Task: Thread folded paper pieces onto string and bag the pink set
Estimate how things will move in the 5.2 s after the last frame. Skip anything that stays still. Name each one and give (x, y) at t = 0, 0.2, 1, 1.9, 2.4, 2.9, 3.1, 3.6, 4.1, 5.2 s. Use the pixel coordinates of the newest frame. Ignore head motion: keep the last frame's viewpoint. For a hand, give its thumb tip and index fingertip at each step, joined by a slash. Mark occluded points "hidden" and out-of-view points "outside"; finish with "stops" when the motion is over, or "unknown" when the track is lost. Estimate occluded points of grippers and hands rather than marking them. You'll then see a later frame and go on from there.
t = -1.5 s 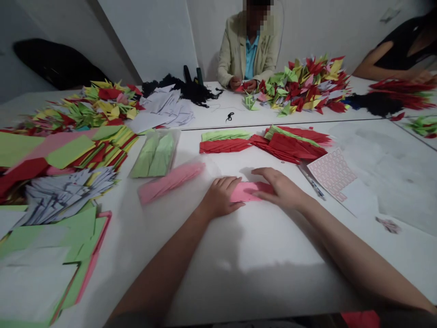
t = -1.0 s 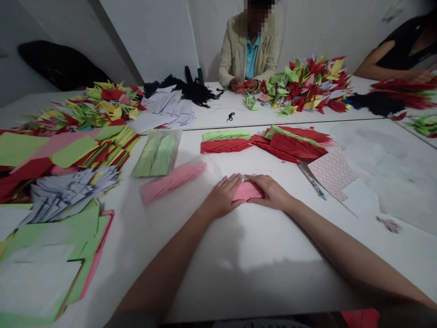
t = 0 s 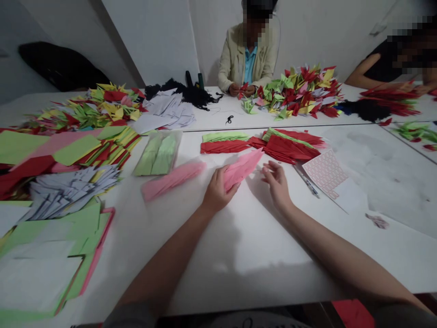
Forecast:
stack of folded pink paper pieces: (240, 170) (245, 173) (239, 197) (243, 192) (243, 192) (243, 192) (247, 190) (246, 200) (285, 196) (255, 202)
clear plastic bag with pink paper pieces: (176, 183) (176, 183) (176, 183) (176, 183) (176, 183) (176, 183) (176, 183) (182, 181) (209, 195) (208, 197)
left hand: (238, 184)/(231, 167) (243, 186)/(234, 167) (241, 186)/(231, 196) (275, 207)/(283, 204) (318, 254)/(326, 254) (298, 250)/(312, 254) (242, 213)/(245, 201) (192, 183)/(185, 165) (210, 205)/(217, 182) (195, 201)/(175, 184)
right hand: (264, 169)/(265, 162) (245, 176)/(244, 181) (240, 182)/(240, 177) (245, 266)/(244, 261) (192, 312)/(203, 298) outside/(234, 308) (246, 230)/(240, 224) (256, 212)/(247, 187) (295, 209)/(293, 183) (266, 213)/(258, 192)

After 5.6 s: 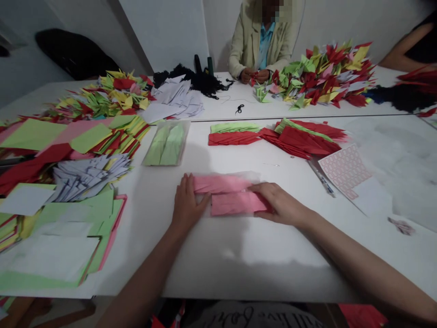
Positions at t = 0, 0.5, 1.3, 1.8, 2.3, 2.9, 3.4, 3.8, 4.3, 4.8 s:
stack of folded pink paper pieces: (242, 203) (237, 202) (221, 204) (230, 202) (226, 205) (195, 204) (191, 205) stops
left hand: (209, 194)/(193, 174) (210, 192)/(193, 174) (216, 195)/(204, 177) (225, 193)/(216, 173) (232, 196)/(222, 174) (236, 200)/(234, 180) (231, 201)/(229, 177) (207, 194)/(210, 177) (210, 198)/(211, 179) (204, 191)/(193, 175)
right hand: (258, 215)/(250, 189) (274, 207)/(266, 199) (249, 205)/(251, 211) (259, 184)/(259, 184) (258, 189)/(253, 188) (258, 176)/(257, 178) (210, 196)/(211, 175) (212, 196)/(215, 176) (196, 197)/(201, 176) (213, 198)/(223, 172)

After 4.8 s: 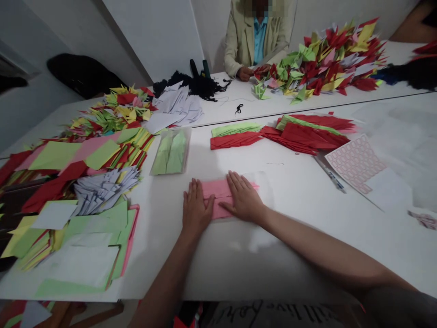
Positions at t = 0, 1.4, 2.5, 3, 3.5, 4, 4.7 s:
stack of folded pink paper pieces: (220, 210) (220, 210) (233, 206) (234, 206) (200, 214) stops
left hand: (210, 197)/(199, 182) (218, 195)/(218, 179) (227, 200)/(220, 180) (228, 200)/(233, 184) (235, 204)/(238, 188) (225, 201)/(229, 185) (229, 198)/(226, 181)
right hand: (219, 204)/(227, 177) (199, 207)/(206, 183) (261, 189)/(259, 187) (262, 188)/(259, 191) (261, 173)/(258, 168) (216, 204)/(219, 180) (234, 208)/(238, 179)

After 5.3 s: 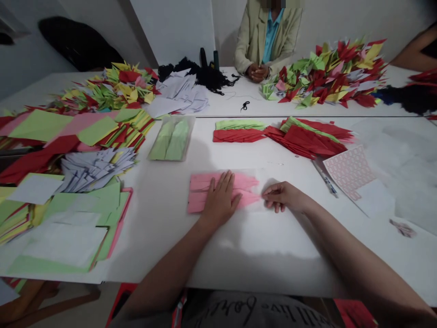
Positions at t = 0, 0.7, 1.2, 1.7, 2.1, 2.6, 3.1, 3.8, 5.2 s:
stack of folded pink paper pieces: (198, 202) (198, 202) (198, 201) (196, 200) (196, 200) (200, 196) (189, 191) (171, 193) (185, 187)
clear plastic bag with pink paper pieces: (229, 191) (229, 192) (228, 191) (224, 190) (224, 190) (222, 188) (207, 181) (189, 181) (188, 179)
sheet of red-bordered labels: (349, 171) (349, 171) (349, 171) (349, 171) (349, 171) (349, 171) (351, 171) (265, 189) (253, 178)
ballpoint pen: (327, 183) (327, 183) (327, 183) (327, 183) (327, 183) (327, 183) (327, 183) (327, 183) (319, 173)
left hand: (239, 194)/(235, 175) (241, 196)/(236, 177) (242, 197)/(237, 177) (243, 199)/(238, 178) (238, 199)/(238, 177) (246, 201)/(231, 172) (233, 193)/(224, 167) (216, 181)/(203, 161) (282, 208)/(284, 185)
right hand: (263, 197)/(265, 200) (259, 196)/(264, 204) (260, 202)/(263, 205) (260, 171)/(258, 174) (225, 204)/(227, 177) (266, 213)/(261, 189) (341, 186)/(351, 169) (278, 213)/(272, 190) (297, 165)/(292, 171)

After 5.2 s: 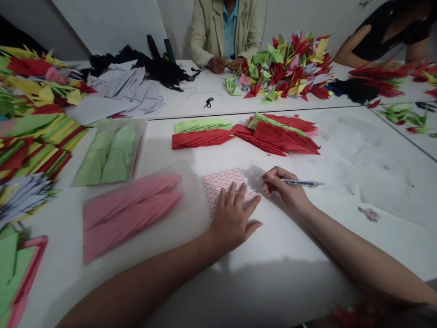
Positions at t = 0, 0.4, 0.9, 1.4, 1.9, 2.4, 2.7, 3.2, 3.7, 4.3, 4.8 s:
ballpoint pen: (295, 182) (288, 190) (286, 190) (283, 191) (283, 192) (284, 191) (286, 190) stops
right hand: (270, 174)/(266, 180) (254, 184)/(267, 189) (252, 186)/(262, 192) (252, 187)/(261, 194) (253, 187)/(262, 194) (253, 187)/(262, 194) (254, 186)/(263, 194) stops

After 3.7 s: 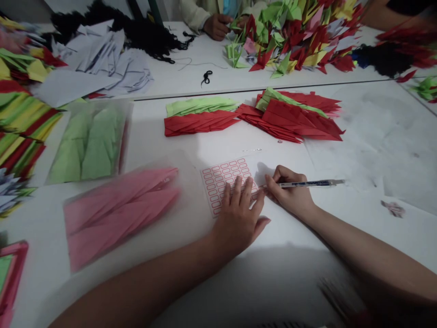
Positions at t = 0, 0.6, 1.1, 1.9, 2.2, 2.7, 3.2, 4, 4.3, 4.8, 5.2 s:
ballpoint pen: (305, 184) (307, 184) (306, 184) (311, 180) (315, 175) (304, 183) stops
right hand: (265, 179)/(275, 187) (267, 178)/(278, 187) (267, 178)/(278, 187) (275, 167)/(277, 166) (273, 169)/(277, 175) (264, 180)/(274, 188) stops

